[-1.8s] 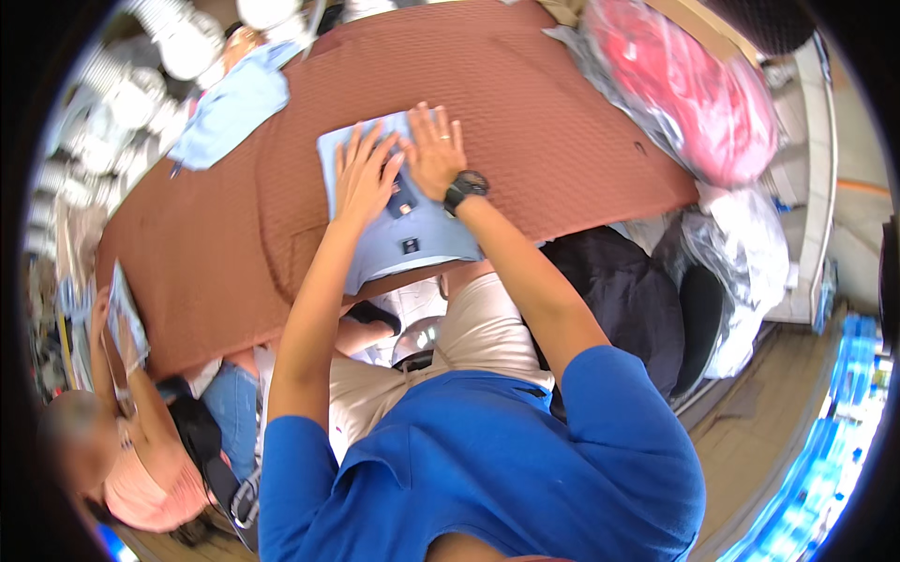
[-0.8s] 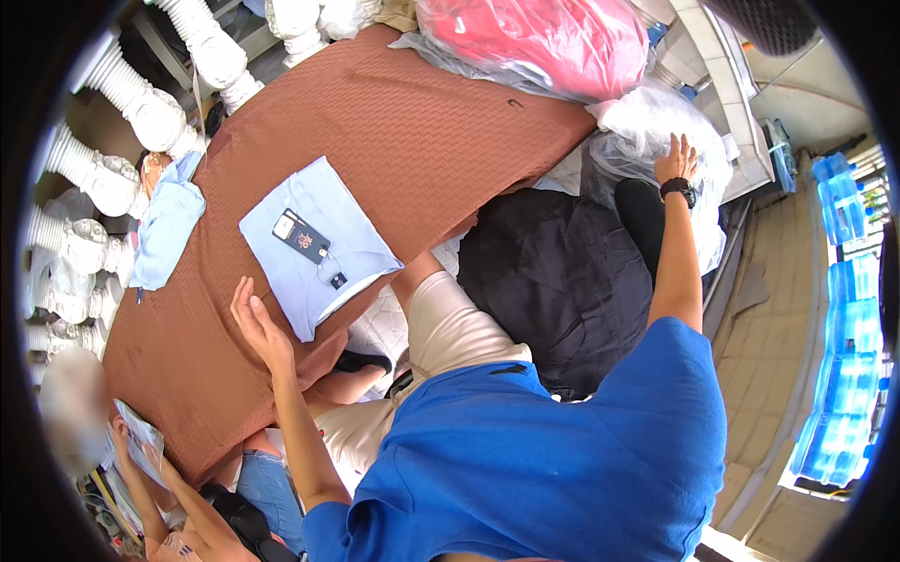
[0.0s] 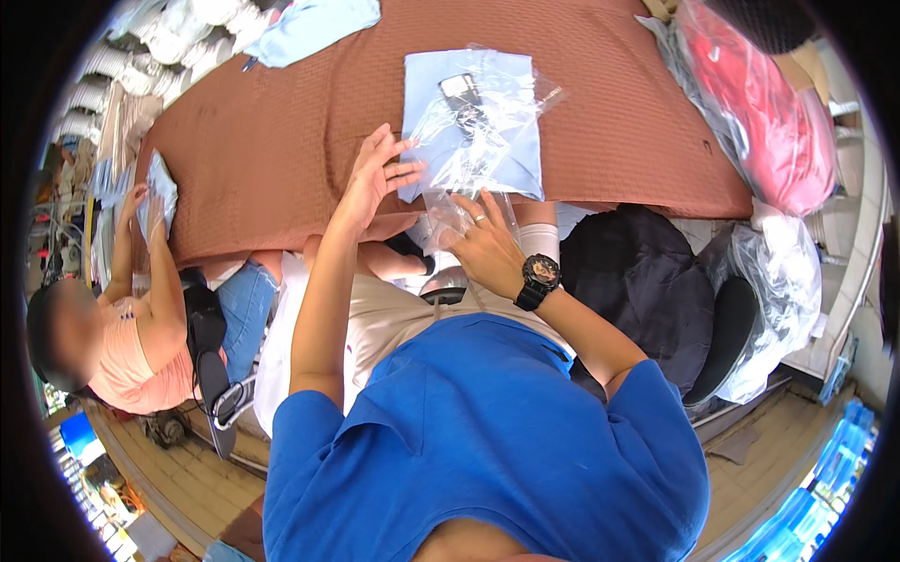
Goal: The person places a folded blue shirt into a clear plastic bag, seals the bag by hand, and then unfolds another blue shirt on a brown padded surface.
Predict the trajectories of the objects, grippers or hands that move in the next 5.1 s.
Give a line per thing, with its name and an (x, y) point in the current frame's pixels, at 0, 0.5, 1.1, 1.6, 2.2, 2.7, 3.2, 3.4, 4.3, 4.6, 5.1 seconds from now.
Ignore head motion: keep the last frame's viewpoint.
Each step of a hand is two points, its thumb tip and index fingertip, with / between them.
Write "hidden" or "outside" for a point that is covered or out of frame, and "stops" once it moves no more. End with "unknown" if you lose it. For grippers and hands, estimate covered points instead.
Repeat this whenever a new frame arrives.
clear plastic bag: (478, 140) (452, 180) (389, 60) (474, 41) (457, 55) (453, 13) (455, 8) (450, 7) (456, 15) (457, 17) (448, 26)
left hand: (387, 133)/(392, 127) (406, 161)/(406, 131) outside (389, 42)/(396, 20) (437, 130)/(456, 121) (424, 39)/(452, 14) (431, 43)/(447, 21) (429, 37)/(445, 10) (429, 63)/(463, 34) (439, 78)/(477, 41) (480, 77)/(498, 62)
right hand: (452, 251)/(442, 239) (524, 127)/(537, 112) (480, 11)/(479, 9) (472, 91)/(458, 83) (478, 122)/(493, 78) (500, 71)/(513, 63) (501, 69)/(538, 53) (494, 73)/(515, 67) (530, 98)/(537, 86) (522, 88)/(530, 76) (532, 67)/(518, 66)

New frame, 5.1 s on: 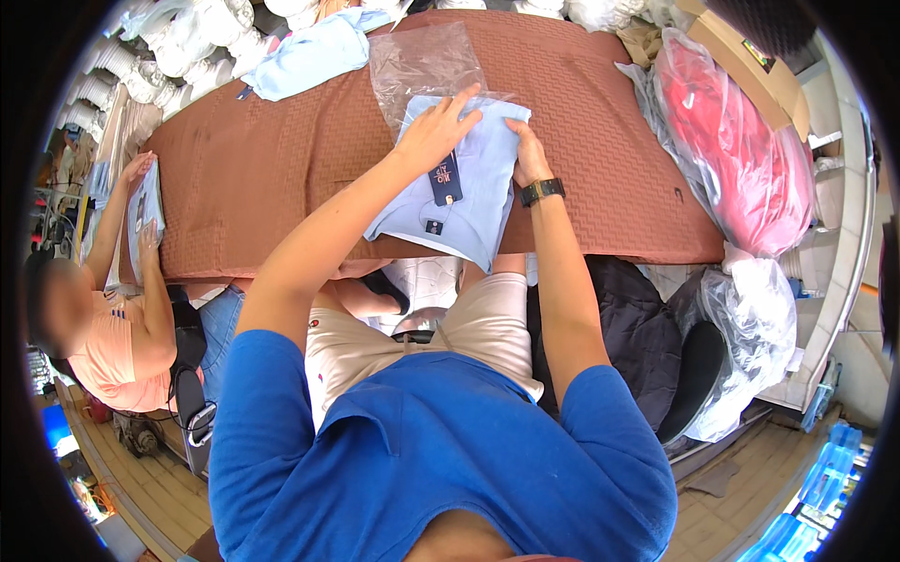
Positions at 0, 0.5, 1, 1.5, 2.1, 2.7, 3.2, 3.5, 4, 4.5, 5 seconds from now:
folded light blue shirt with tags: (453, 178) (443, 177) (443, 174) (440, 174) (437, 170) (439, 172) (431, 163) (427, 155) (420, 158) stops
clear plastic bag: (426, 77) (428, 76) (433, 80) (433, 80) (438, 88) (440, 90) (440, 90) (444, 91) (452, 90) stops
left hand: (456, 128)/(473, 113) (467, 110)/(500, 83) (469, 126)/(504, 103) (473, 128)/(500, 109) (454, 146)/(486, 134) (394, 176)/(374, 169) (350, 194)/(399, 182) (377, 169)/(405, 159) (413, 177)/(423, 168) (420, 182)/(416, 165) (423, 182)/(417, 165)
right hand: (507, 118)/(495, 116) (483, 111)/(484, 97) (492, 114)/(492, 99) (492, 129)/(495, 108) (491, 128)/(519, 122) (477, 186)/(502, 187) (470, 190)/(460, 188) (464, 184)/(456, 183) (449, 193)/(455, 186) (480, 151)/(488, 127) (463, 120)/(450, 110)

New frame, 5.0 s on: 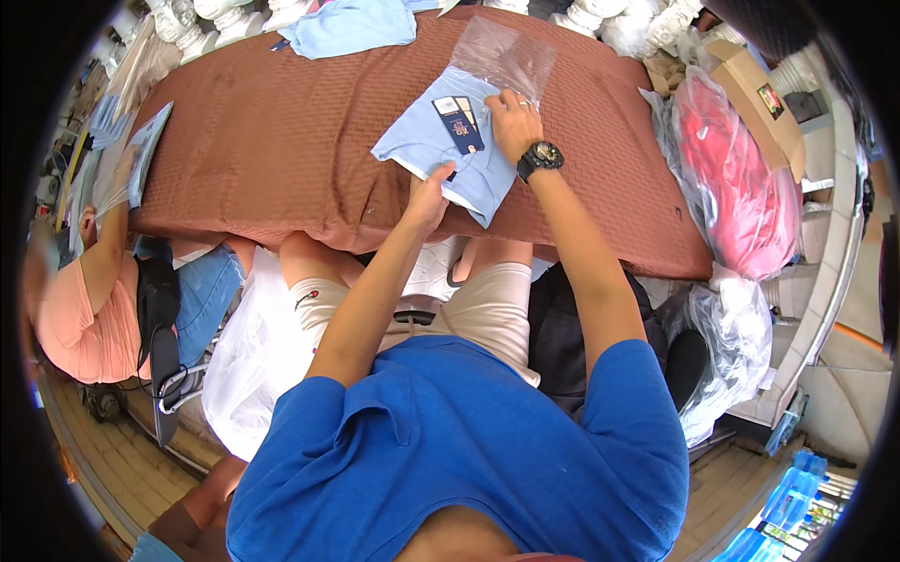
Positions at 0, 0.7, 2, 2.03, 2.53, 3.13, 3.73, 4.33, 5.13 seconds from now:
left hand: (454, 162)/(447, 146) (451, 169)/(444, 153) (480, 161)/(481, 135) (481, 161)/(481, 135) (483, 163)/(483, 139) (479, 117)/(480, 98) (466, 85)/(467, 80) (432, 108)/(411, 100) (449, 153)/(455, 151)
right hand: (500, 112)/(490, 100) (450, 141)/(447, 132) (496, 111)/(482, 99) (494, 110)/(480, 99) (486, 87)/(490, 77) (522, 119)/(529, 113) (517, 110)/(517, 107) (514, 110)/(496, 100) (503, 114)/(478, 97)

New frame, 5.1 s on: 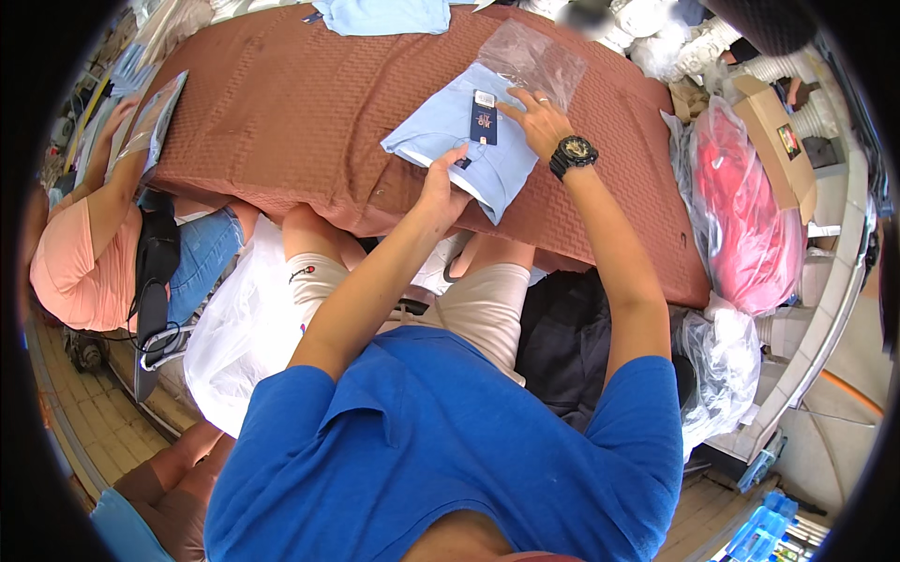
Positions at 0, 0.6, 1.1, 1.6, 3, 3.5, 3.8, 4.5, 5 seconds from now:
folded light blue shirt with tags: (467, 138) (476, 127) (489, 122) (510, 113) (500, 112) (483, 118) stops
clear plastic bag: (523, 77) (528, 78) (542, 87) (544, 100) (495, 118) (473, 143) stops
left hand: (467, 146)/(472, 145) (478, 144)/(476, 131) (486, 139)/(484, 122) (499, 124)/(499, 112) (497, 148)/(532, 117) (453, 200)/(454, 159) (440, 179)/(450, 161) (467, 191)/(486, 162) (459, 169)/(486, 141)
right hand: (526, 116)/(503, 96) (508, 119)/(494, 88) (502, 126)/(487, 94) (504, 140)/(487, 106) (431, 240)/(447, 195) (507, 215)/(518, 198) (500, 205)/(531, 179) (491, 183)/(499, 172) (504, 191)/(519, 177)

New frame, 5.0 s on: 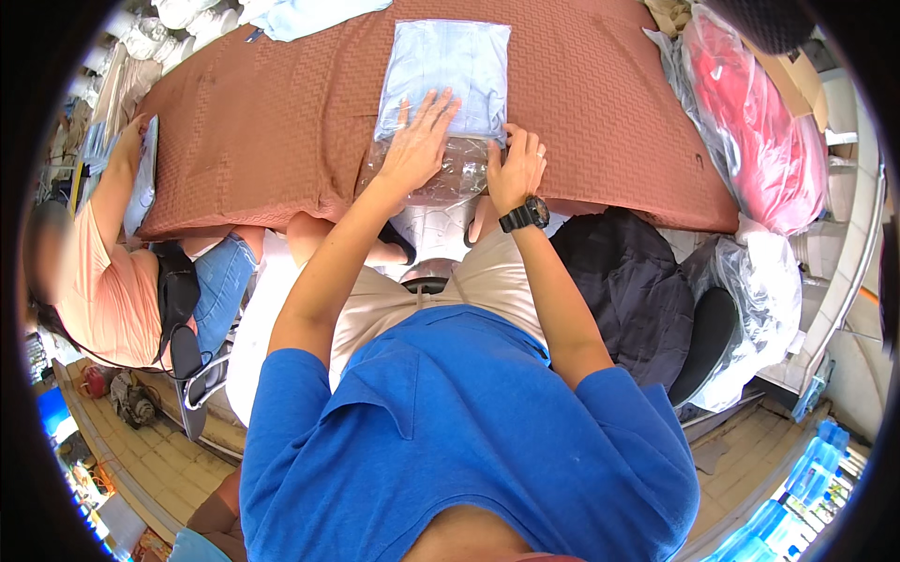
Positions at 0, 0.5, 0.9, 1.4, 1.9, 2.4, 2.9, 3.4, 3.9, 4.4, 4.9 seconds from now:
left hand: (443, 135)/(461, 100) (450, 124)/(468, 96) (456, 119)/(476, 98) (462, 128)/(490, 105) (475, 151)/(497, 128) (422, 172)/(420, 144) (379, 119)/(373, 107) (374, 150)/(370, 135) (379, 149)/(371, 126) (383, 139)/(371, 136) (361, 147)/(350, 128)
right hand: (495, 146)/(507, 128) (493, 139)/(505, 127) (492, 137)/(505, 126) (492, 142)/(503, 132) (500, 149)/(503, 140) (460, 149)/(461, 118) (417, 141)/(408, 128) (407, 200)/(401, 181) (395, 193)/(399, 156) (396, 197)/(400, 160) (464, 132)/(461, 112)

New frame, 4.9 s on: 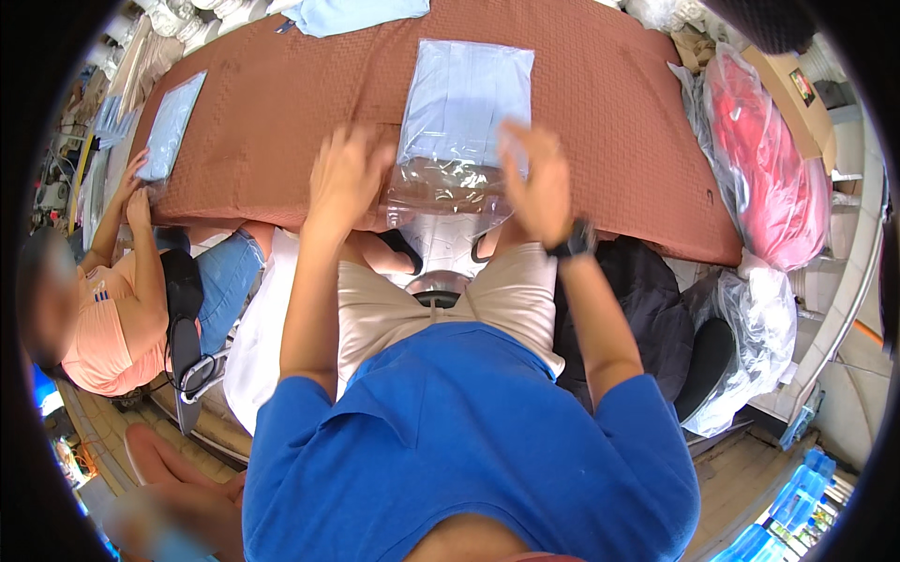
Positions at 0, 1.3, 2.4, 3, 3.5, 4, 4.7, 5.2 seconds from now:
clear plastic bag: (463, 128) (463, 133) (468, 137) (466, 129) (467, 128) (461, 120) (455, 119) (445, 124)
left hand: (391, 154)/(381, 134) (381, 204)/(390, 167) (458, 158)/(474, 132) (428, 190)/(436, 173) (412, 176)/(409, 170) (453, 161)/(441, 156) (439, 141)/(430, 143) (426, 138)/(411, 141)
right hand: (499, 153)/(497, 132) (515, 215)/(513, 199) (518, 240)/(516, 227) (502, 236)/(508, 220) (476, 183)/(468, 165) (465, 168)/(468, 166) (447, 156)/(449, 152) (434, 155)/(438, 151)

